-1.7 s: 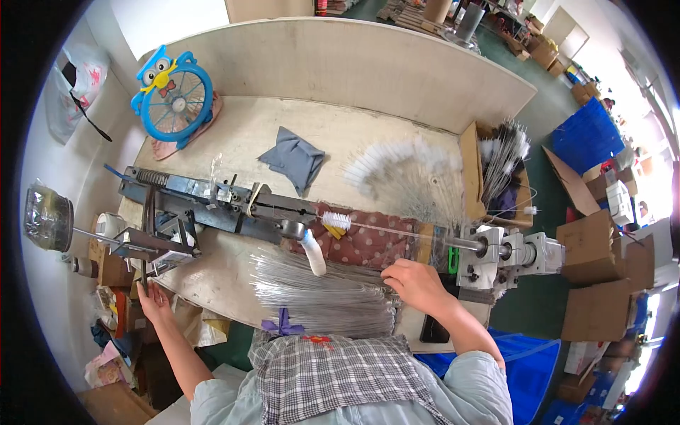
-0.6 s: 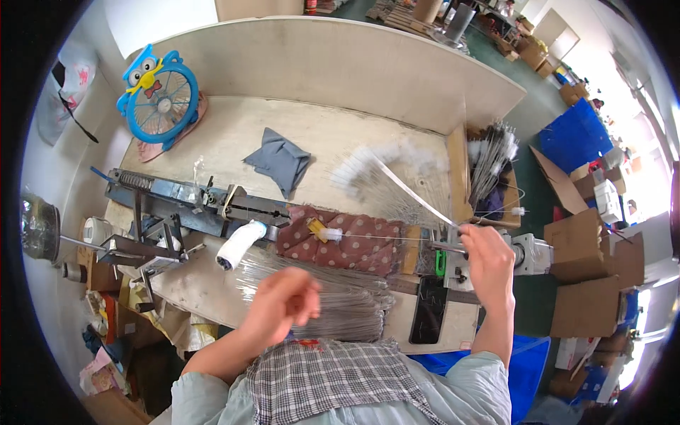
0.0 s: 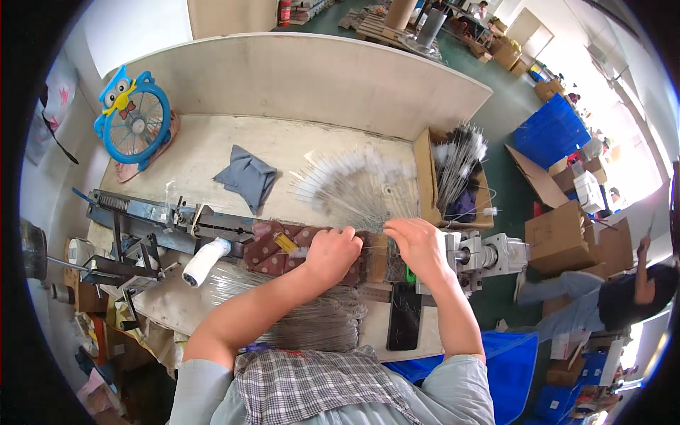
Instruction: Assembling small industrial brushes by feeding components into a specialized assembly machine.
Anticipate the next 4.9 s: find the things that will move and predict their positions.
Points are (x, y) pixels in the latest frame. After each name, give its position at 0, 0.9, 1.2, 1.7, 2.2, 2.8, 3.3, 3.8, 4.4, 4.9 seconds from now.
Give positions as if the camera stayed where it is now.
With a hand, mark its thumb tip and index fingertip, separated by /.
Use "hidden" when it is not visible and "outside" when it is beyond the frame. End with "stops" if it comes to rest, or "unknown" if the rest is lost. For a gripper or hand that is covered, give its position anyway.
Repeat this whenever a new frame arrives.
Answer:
white-wrapped lever handle: (206, 261) (214, 263) (265, 268) (250, 263) (257, 270) stops
yellow bristle clip: (286, 243) hidden hidden hidden (291, 253) (298, 269) (332, 242) (340, 257) (286, 239) (273, 240)
wire brush stem: (367, 217) (314, 248) (320, 243) (324, 244) stops
white bristle tuft: hidden hidden hidden hidden (169, 271) (192, 274) (311, 238) (319, 234) (278, 234) (266, 237)
left hand: (353, 247)/(351, 246) (212, 248)/(246, 262) (273, 262)/(261, 276) (268, 271)/(261, 273) (162, 276)/(172, 278) (188, 279)/(193, 280) (307, 249)/(314, 249) (312, 244)/(319, 244) (271, 241)/(283, 247) (247, 240)/(265, 232)
right hand: (391, 230)/(391, 221) (263, 239)/(264, 234) (270, 240)/(271, 236) (289, 255)/(283, 243) (300, 261)/(299, 252) (307, 268)/(304, 260) (345, 242)/(342, 232) (350, 255)/(346, 245) (288, 236)/(289, 231) (271, 247)/(273, 227)

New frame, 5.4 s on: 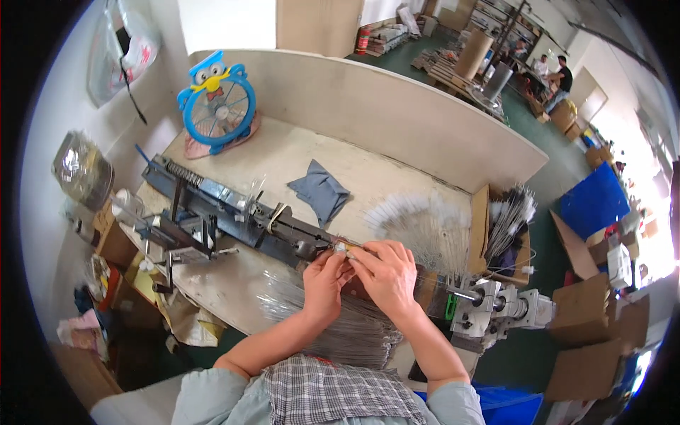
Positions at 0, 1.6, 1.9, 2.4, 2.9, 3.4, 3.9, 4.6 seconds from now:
white-wrapped lever handle: (321, 276) (321, 276) (321, 276) (321, 276) (321, 276) (321, 276) (321, 276) (276, 254)
yellow bristle clip: (348, 250) (352, 255) (353, 249) (350, 246) (346, 257) (343, 262) stops
white bristle tuft: (341, 249) (346, 251) (346, 249) (349, 248) (360, 251) stops
left hand: (341, 253)/(344, 250) (331, 252)/(339, 251) (339, 252)/(342, 249) (337, 251)/(343, 248) (316, 248)/(342, 249) (175, 268)/(186, 269) (193, 277)/(201, 276) (275, 249)/(304, 269)
right hand: (358, 262)/(357, 250) (349, 259)/(352, 246) (356, 262)/(360, 250) (364, 264)/(369, 252) (380, 272)/(384, 265) (366, 314)/(369, 311) (396, 310)/(395, 309) (425, 316)/(420, 302)

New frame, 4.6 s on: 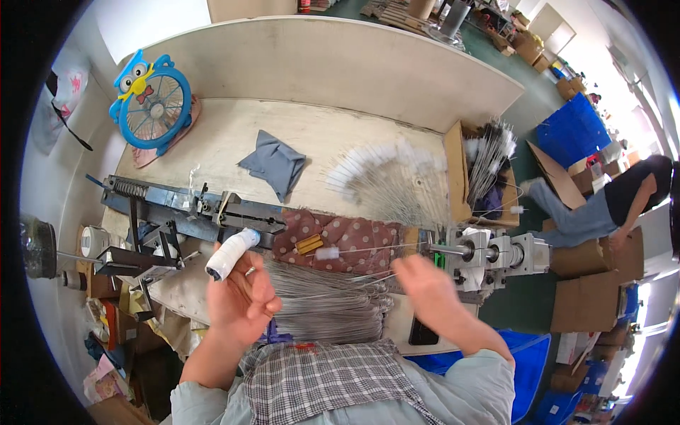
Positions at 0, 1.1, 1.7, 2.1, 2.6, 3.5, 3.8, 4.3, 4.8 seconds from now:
white-wrapped lever handle: (232, 254) (271, 257) (296, 261) (291, 258) (287, 266) stops
yellow bristle clip: (309, 244) (309, 244) (309, 244) (309, 244) (318, 255) (359, 237) (358, 246) (318, 231) (318, 232)
wire brush stem: (378, 280) (375, 239) (357, 242) (362, 242) stops
white bristle tuft: hidden hidden hidden hidden (185, 260) (342, 234) (324, 228) (303, 229) (302, 230)
left hand: (230, 248)/(262, 265) (314, 273)/(322, 270) (300, 253)/(291, 269) (302, 255)/(299, 251) (188, 261)/(199, 265) (338, 238)/(345, 237) (322, 235)/(328, 235) (300, 231)/(313, 237) (291, 230)/(304, 229)
right hand: (412, 281)/(404, 268) (334, 237)/(336, 231) (299, 226)/(299, 224) (330, 258)/(320, 246) (323, 258)/(320, 247) (371, 238)/(369, 227) (366, 246)/(366, 235) (321, 224)/(323, 221) (313, 236)/(313, 216)

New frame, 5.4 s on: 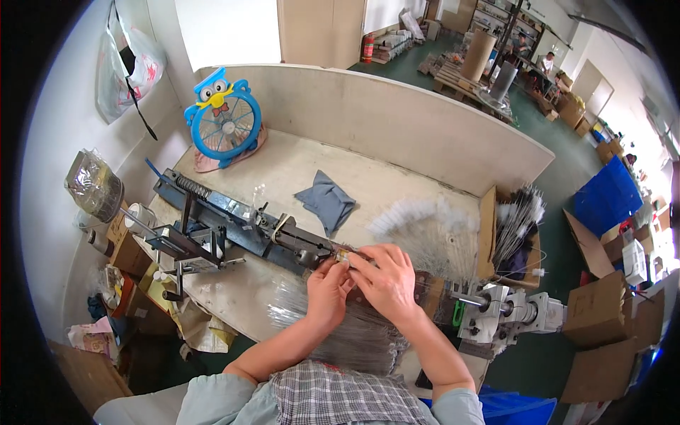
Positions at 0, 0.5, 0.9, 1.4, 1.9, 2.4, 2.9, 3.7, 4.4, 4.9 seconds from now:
white-wrapped lever handle: (327, 282) (327, 282) (327, 282) (327, 282) (327, 282) (327, 282) (327, 282) (284, 267) (274, 261) (274, 261)
yellow bristle clip: (351, 258) (351, 255) (350, 256) (354, 257) (352, 263) (349, 272) (349, 272) (349, 272) (349, 272) hidden
wire brush stem: (397, 274) (397, 274) (397, 274) (397, 274) (397, 274) (397, 274) (397, 274) (397, 274) (408, 249) hidden
wire brush stem: hidden hidden hidden hidden hidden hidden hidden (411, 319) (423, 274) (395, 276)
white bristle tuft: (343, 257) (340, 259) (339, 260) (343, 259) (361, 263) (361, 263) (361, 263) (361, 263) (378, 233) hidden
left hand: (344, 264)/(343, 260) (343, 263)/(348, 258) (342, 263)/(346, 258) (332, 258)/(345, 257) (310, 257)/(345, 259) (238, 275)/(248, 273) (175, 282)/(185, 283) (278, 260)/(305, 280) (407, 267)/(408, 263) (311, 293)/(314, 293)
right hand: (358, 272)/(357, 259) (363, 273)/(364, 260) (358, 272)/(357, 258) (361, 269)/(364, 255) (375, 278)/(379, 272) (387, 328)/(390, 325) (392, 327)/(394, 324) (449, 322)/(442, 310) (443, 282)/(444, 277) (340, 259)/(342, 257)

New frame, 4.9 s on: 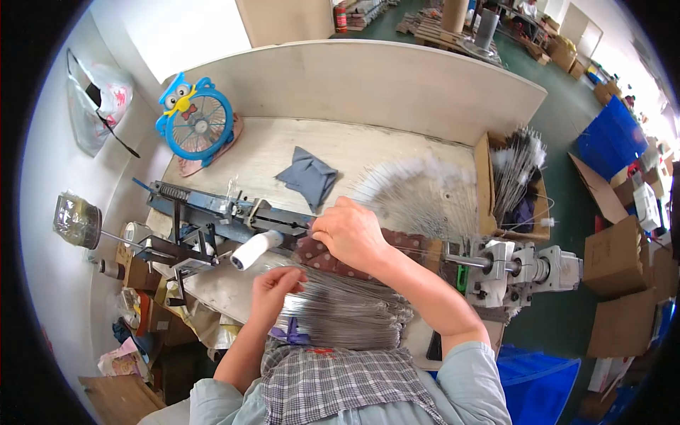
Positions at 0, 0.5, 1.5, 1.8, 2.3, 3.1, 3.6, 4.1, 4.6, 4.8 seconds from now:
white-wrapped lever handle: (255, 250) (318, 263) (306, 265) stops
yellow bristle clip: hidden hidden (331, 263) (347, 256) (371, 255) (337, 233) stops
white bristle tuft: hidden hidden (218, 258) (241, 258) (366, 239) (318, 233) (316, 232) (320, 235) stops
left hand: (299, 275)/(304, 274) (322, 256)/(312, 268) (215, 262)/(224, 264) (244, 265)/(247, 265) (359, 246)/(366, 246) (303, 231)/(332, 235) (319, 239)/(323, 236) stops
right hand: (319, 236)/(321, 233) (321, 232)/(324, 230) (336, 267)/(338, 258) (360, 260)/(357, 248) (381, 255)/(381, 243) (333, 238)/(338, 229) (336, 244)/(332, 232) (339, 246)/(333, 232) (337, 243)/(340, 222) (339, 245)/(338, 229)

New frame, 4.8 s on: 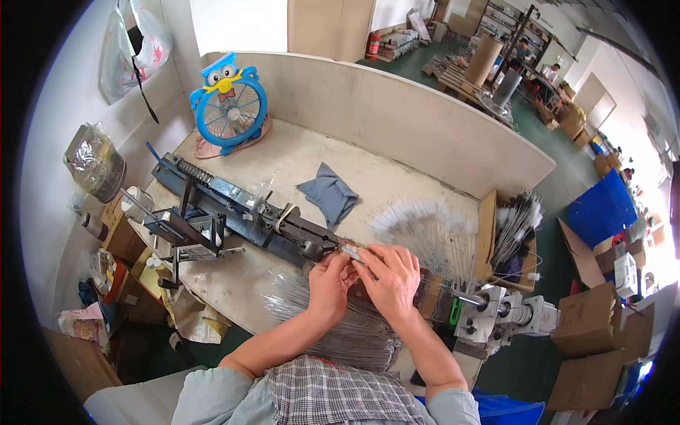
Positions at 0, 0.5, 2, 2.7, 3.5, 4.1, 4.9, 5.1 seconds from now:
white-wrapped lever handle: (328, 277) (328, 277) (328, 277) (286, 256) (307, 275) (272, 249) (316, 268) (323, 276)
yellow bristle clip: (356, 249) (356, 248) (351, 263) (351, 263) (351, 263) (348, 261) (345, 258) (352, 271)
wire brush stem: (398, 271) (398, 271) (398, 271) (398, 271) (412, 261) hidden hidden hidden
wire brush stem: hidden hidden hidden (404, 328) (425, 276) (394, 273) stops
white bristle tuft: (352, 252) (353, 251) (369, 263) (369, 263) (381, 245) hidden hidden hidden
left hand: (344, 256)/(347, 254) (346, 255)/(349, 252) (171, 267)/(181, 269) (287, 246)/(309, 266) (417, 268)/(424, 259) (279, 246)/(299, 263) (327, 280)/(318, 275) (264, 256)/(265, 258)
right hand: (361, 265)/(365, 250) (362, 264)/(364, 250) (411, 327)/(409, 325) (427, 329)/(424, 324) (438, 288)/(440, 284) (337, 251)/(338, 249) (350, 267)/(353, 257) (357, 279)/(357, 274)

